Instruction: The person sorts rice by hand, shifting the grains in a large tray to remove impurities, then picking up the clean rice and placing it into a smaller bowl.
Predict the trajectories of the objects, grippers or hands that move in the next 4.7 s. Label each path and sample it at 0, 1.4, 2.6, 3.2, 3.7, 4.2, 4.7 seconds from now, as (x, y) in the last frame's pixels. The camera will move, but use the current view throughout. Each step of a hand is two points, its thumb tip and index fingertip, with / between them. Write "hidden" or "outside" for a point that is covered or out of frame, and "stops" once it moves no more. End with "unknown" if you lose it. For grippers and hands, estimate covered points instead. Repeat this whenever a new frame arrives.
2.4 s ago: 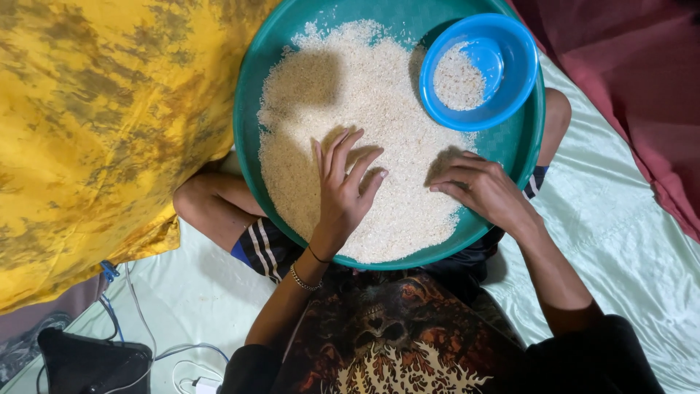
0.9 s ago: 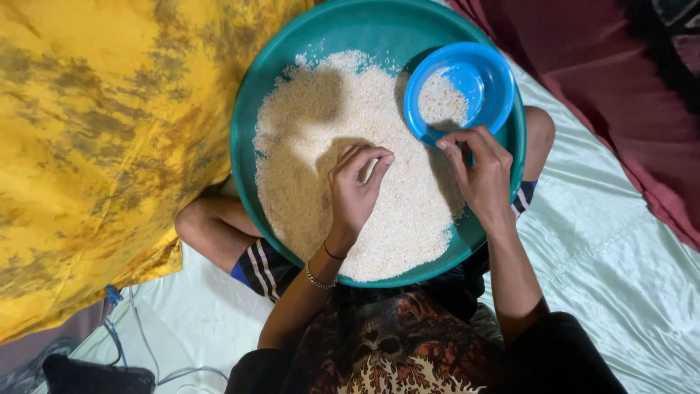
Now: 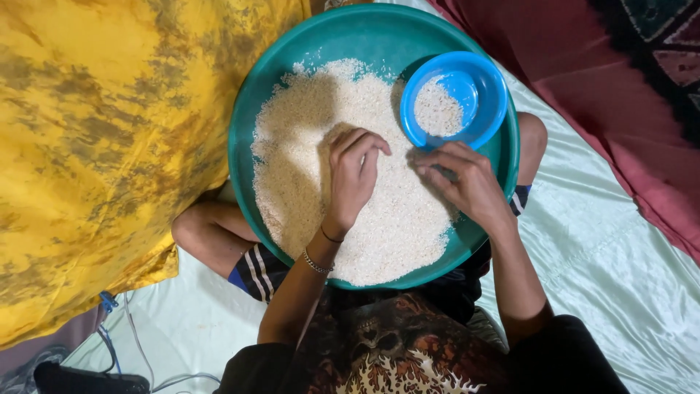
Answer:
pile of white rice: (348, 170) (348, 170) (348, 170) (321, 198) (296, 219) (274, 230) (272, 217)
left hand: (375, 141)/(388, 152) (406, 165)/(402, 167) (427, 128)/(429, 109) (309, 193)/(286, 166) (292, 195)/(289, 167) (258, 217)/(273, 188) (272, 212)/(278, 191)
right hand: (419, 169)/(418, 167) (439, 169)/(437, 165) (477, 118)/(468, 119) (367, 189)/(379, 151) (313, 194)/(312, 164) (319, 172)/(310, 159) (314, 179)/(298, 171)

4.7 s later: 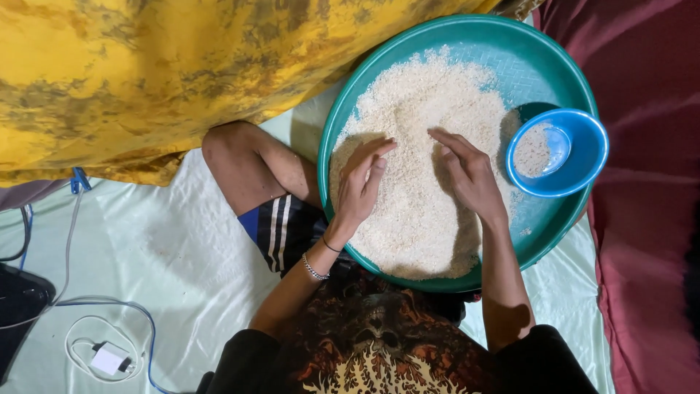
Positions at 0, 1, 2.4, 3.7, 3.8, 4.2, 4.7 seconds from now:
pile of white rice: (418, 164) (425, 163) (429, 166) stops
left hand: (383, 160)/(396, 143) (387, 174)/(390, 163) (402, 160)/(404, 137) (425, 155)/(438, 148) (420, 155)/(425, 163) (400, 177)/(407, 162) (381, 184)/(386, 174)
right hand: (447, 150)/(429, 134) (441, 179)/(439, 166) (451, 172)/(431, 145) (476, 172)/(468, 161) (463, 173)/(463, 169) (416, 221)/(416, 219) (410, 219)/(408, 217)

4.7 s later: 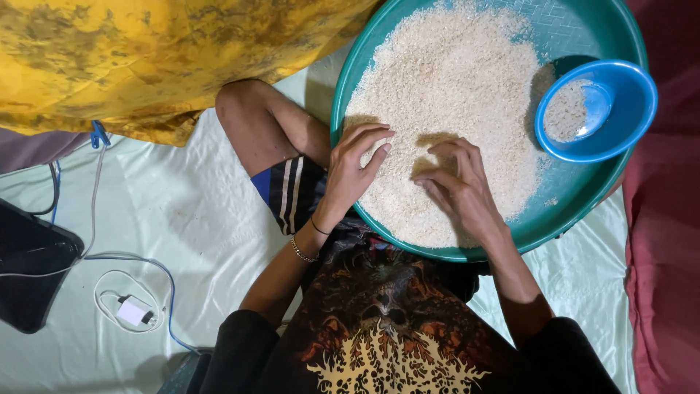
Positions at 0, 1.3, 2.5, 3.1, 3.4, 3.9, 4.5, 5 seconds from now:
left hand: (389, 144)/(394, 133) (406, 145)/(409, 143) (635, 115)/(663, 104) (453, 96)/(459, 65) (423, 93)/(428, 70) (406, 93)/(403, 99) (417, 119)/(420, 120) (406, 125)/(408, 111)
right hand: (420, 182)/(418, 180) (465, 146)/(474, 147) (690, 130)/(684, 124) (540, 162)/(539, 128) (494, 153)/(491, 118) (493, 132)/(476, 119) (498, 132)/(479, 125) (455, 113)/(451, 107)

